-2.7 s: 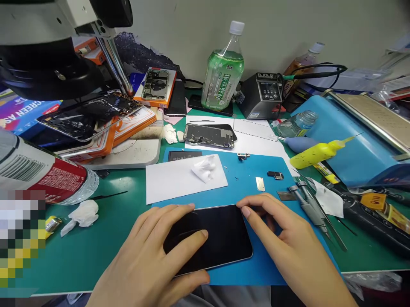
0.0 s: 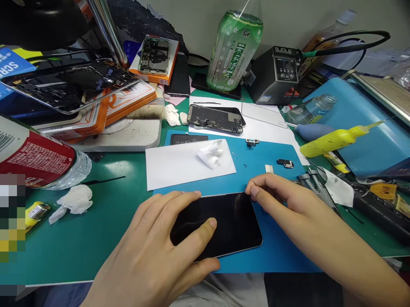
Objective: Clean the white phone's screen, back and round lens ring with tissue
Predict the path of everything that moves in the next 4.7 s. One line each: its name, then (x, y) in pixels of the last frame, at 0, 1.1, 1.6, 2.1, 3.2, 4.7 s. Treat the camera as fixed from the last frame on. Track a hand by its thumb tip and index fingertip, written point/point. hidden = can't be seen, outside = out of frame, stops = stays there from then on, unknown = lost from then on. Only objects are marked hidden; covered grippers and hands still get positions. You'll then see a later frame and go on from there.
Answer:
right hand: (249, 184)/(247, 195) (249, 182)/(248, 194) (256, 182)/(251, 195) (268, 292)/(247, 227) (271, 243)/(250, 207) (262, 237)/(255, 203)

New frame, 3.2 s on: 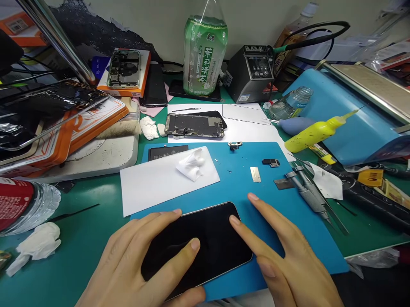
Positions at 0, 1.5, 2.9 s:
right hand: (257, 257)/(233, 218) (247, 251)/(237, 214) (241, 252)/(232, 214)

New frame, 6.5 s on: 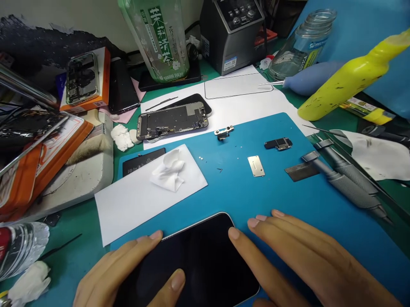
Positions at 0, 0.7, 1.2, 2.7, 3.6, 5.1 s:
white smartphone with glossy screen: hidden hidden (189, 273) hidden (200, 251) (190, 266)

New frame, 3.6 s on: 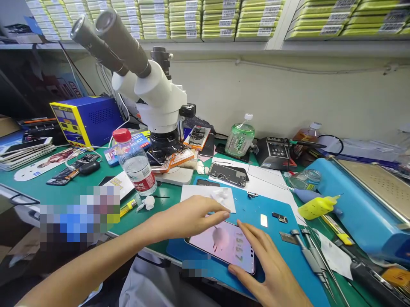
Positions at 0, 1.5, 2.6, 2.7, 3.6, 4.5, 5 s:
white smartphone with glossy screen: (221, 241) (218, 241) (214, 240) (214, 240) (215, 238) (212, 236) (207, 231)
left hand: (236, 216)/(233, 225) (202, 257)/(209, 211) (199, 248)/(198, 227) (200, 249)/(198, 225) (199, 254)/(199, 217) (187, 250)/(203, 242) (190, 246)/(180, 223)
right hand: (233, 259)/(235, 223) (229, 269)/(231, 222) (243, 265)/(249, 219) (243, 263)/(248, 218) (229, 255)/(236, 215) (194, 205)/(190, 210) (192, 209)/(189, 214)

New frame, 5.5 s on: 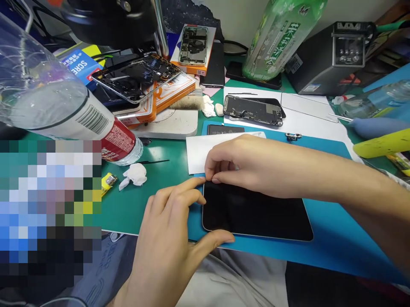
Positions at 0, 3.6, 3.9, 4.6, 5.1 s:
right hand: (218, 175)/(214, 181) (219, 170)/(216, 178) (218, 172)/(214, 174) (235, 204)/(232, 184) (245, 180)/(232, 176)

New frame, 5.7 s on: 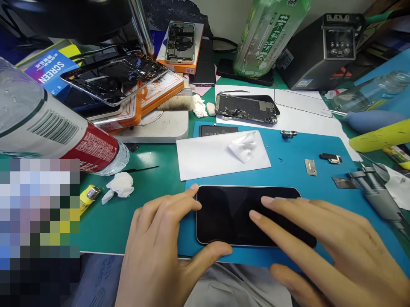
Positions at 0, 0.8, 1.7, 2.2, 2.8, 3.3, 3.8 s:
white smartphone with glossy screen: (253, 216) (252, 215) (252, 215) (249, 215) (248, 215) (246, 215) (241, 215)
right hand: (276, 249)/(257, 215) (279, 255)/(247, 225) (266, 240)/(243, 210) (261, 234)/(242, 202) (252, 241)/(234, 202) (247, 243)/(234, 199) (234, 254)/(223, 202)

